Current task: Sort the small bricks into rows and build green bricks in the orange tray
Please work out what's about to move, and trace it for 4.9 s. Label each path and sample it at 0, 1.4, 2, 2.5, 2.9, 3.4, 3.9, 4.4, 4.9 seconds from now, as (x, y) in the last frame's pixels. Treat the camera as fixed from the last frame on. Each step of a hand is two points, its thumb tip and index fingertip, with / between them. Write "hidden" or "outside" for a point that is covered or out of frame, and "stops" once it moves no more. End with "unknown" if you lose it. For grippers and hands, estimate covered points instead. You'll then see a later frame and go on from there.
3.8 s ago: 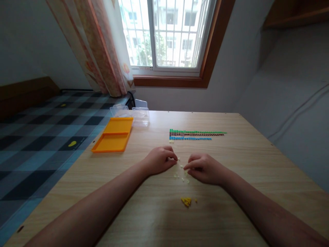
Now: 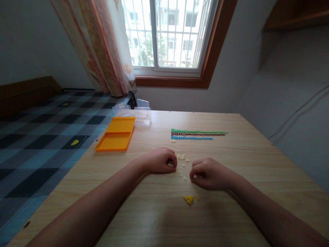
small cream brick: (191, 180) (188, 160) (187, 159) (186, 152) (179, 143) (175, 140) stops
left hand: (172, 170)/(175, 171) (174, 162)/(178, 165) (177, 163)/(181, 162) (178, 164)/(180, 163) (173, 157)/(175, 159) (171, 145)/(170, 148) stops
right hand: (197, 179)/(193, 183) (191, 161)/(190, 162) (190, 161)/(189, 162) (189, 152)/(188, 153) (181, 144)/(180, 145) (180, 144)/(176, 145) (180, 144)/(176, 144) (181, 146)/(177, 147) (180, 154)/(181, 156)

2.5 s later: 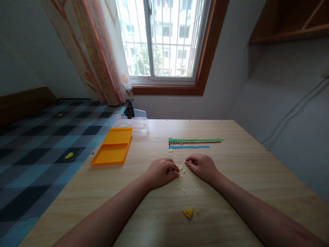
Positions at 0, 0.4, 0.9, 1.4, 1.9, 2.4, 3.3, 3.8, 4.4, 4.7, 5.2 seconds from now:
small cream brick: (185, 162) (177, 153) (174, 150) (173, 151) (174, 151) (174, 151) (174, 151) (174, 151) (174, 151) hidden hidden
small cream brick: hidden hidden hidden hidden (176, 166) (177, 165) (175, 157) (179, 158) (181, 154) (176, 152) (176, 153)
left hand: (177, 175)/(179, 174) (172, 168)/(174, 170) (169, 156)/(168, 159) stops
right hand: (187, 162)/(186, 163) (179, 154)/(178, 155) (178, 154)/(174, 154) (178, 154)/(174, 153) (179, 156)/(175, 157) (178, 164)/(179, 167) (179, 158)/(175, 159) (182, 160)/(180, 161) (185, 154)/(180, 155) (181, 155)/(177, 155) (180, 154)/(175, 154)

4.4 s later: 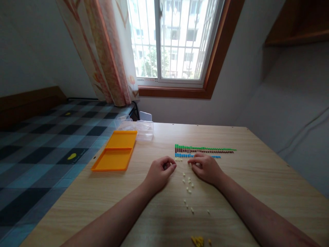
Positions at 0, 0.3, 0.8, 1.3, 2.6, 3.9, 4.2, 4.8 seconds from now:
small cream brick: (189, 163) (184, 161) stops

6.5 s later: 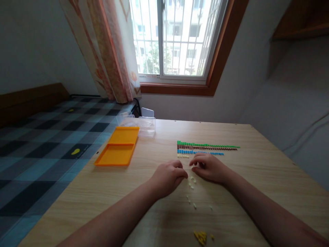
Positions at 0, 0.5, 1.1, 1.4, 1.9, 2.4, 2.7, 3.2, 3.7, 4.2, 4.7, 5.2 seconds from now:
small cream brick: (191, 167) (191, 158) (190, 156) (190, 157) (190, 156) (190, 156) (190, 156) (190, 156) (190, 156) (190, 156) hidden hidden
small cream brick: (186, 178) (182, 177) (182, 177) (182, 177) (182, 177) (182, 177) (182, 176) (193, 158) stops
small cream brick: hidden (192, 177) (192, 177) (192, 177) (192, 177) (192, 177) (192, 177) (192, 177) (192, 177) (192, 177) (191, 168) (192, 167)
left hand: (183, 177)/(187, 180) (180, 171)/(186, 172) (177, 169)/(184, 170) (178, 169)/(184, 171) (177, 166)/(183, 169) (173, 162)/(178, 162) stops
right hand: (195, 168)/(191, 168) (194, 161)/(191, 163) (194, 158)/(191, 159) (193, 157)/(190, 159) (192, 161)/(188, 163) (187, 175)/(184, 178) (187, 175)/(184, 178) (195, 157)/(193, 159) (195, 157)/(193, 158) (194, 174)/(194, 175) (194, 168)/(190, 171) (193, 168)/(194, 170)

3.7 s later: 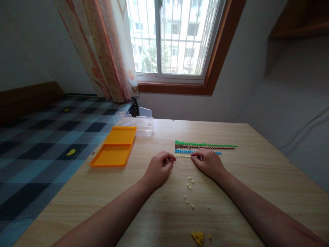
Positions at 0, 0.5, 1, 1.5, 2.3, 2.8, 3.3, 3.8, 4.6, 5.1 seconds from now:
small cream brick: (190, 178) (190, 178) (189, 168) (189, 167) (193, 157) stops
small cream brick: (193, 181) (193, 181) (193, 181) (193, 181) (193, 181) (193, 181) (193, 179) (194, 174) (196, 156) (196, 156)
right hand: (193, 157)/(191, 158) (191, 174)/(192, 175) (191, 168)/(188, 171) (191, 168)/(192, 170) (196, 157)/(193, 158) (195, 157)/(193, 158) (195, 181)/(193, 180) (197, 174)/(195, 177) (199, 157)/(196, 158) (198, 157)/(195, 158)

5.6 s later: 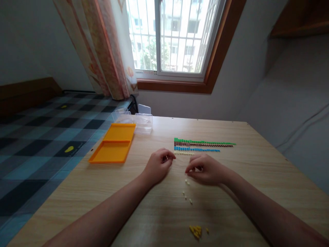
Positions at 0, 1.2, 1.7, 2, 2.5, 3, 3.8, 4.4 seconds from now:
small cream brick: (186, 180) (188, 168) (199, 172) (206, 177) (212, 176) (196, 153) stops
right hand: (190, 172)/(187, 174) (190, 168)/(189, 170) (201, 173)/(200, 175) (208, 176)/(207, 178) (214, 177)/(211, 178) (198, 153)/(195, 154) (197, 154)/(194, 155) (193, 173)/(190, 175)

